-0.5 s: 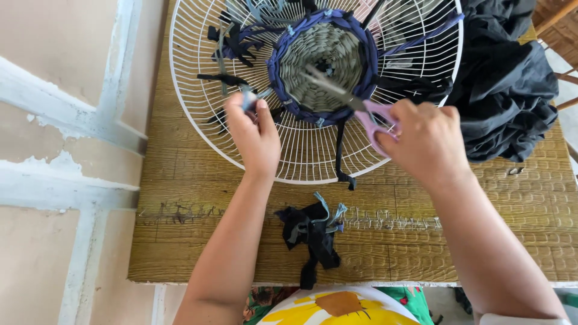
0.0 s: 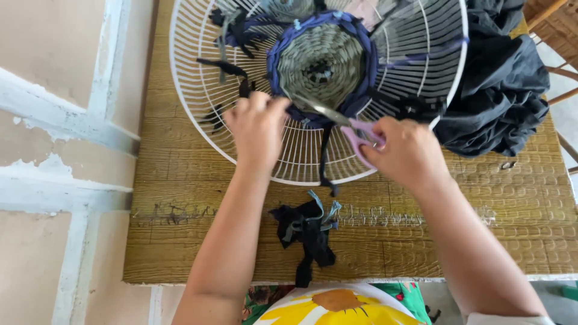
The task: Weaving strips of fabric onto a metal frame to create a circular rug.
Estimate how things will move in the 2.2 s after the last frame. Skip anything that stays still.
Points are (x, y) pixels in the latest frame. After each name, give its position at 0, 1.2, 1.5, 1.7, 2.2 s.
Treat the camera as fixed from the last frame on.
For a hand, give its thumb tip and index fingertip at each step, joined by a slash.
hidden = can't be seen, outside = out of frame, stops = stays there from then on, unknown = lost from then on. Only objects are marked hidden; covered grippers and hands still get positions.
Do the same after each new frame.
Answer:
purple-handled scissors: (345, 122) (334, 102) (330, 95) stops
white wire frame with woven rug: (319, 70) (297, 77) (291, 71) stops
black fabric strip: (324, 161) (284, 158) stops
left hand: (292, 119)/(294, 109) (293, 144)/(297, 137) (294, 133)/(299, 129) (297, 133)/(300, 133) (300, 136)/(295, 138)
right hand: (363, 146)/(378, 133) (350, 123)/(353, 112) (306, 163)/(304, 160) (295, 174)/(291, 169) (290, 173)/(292, 169)

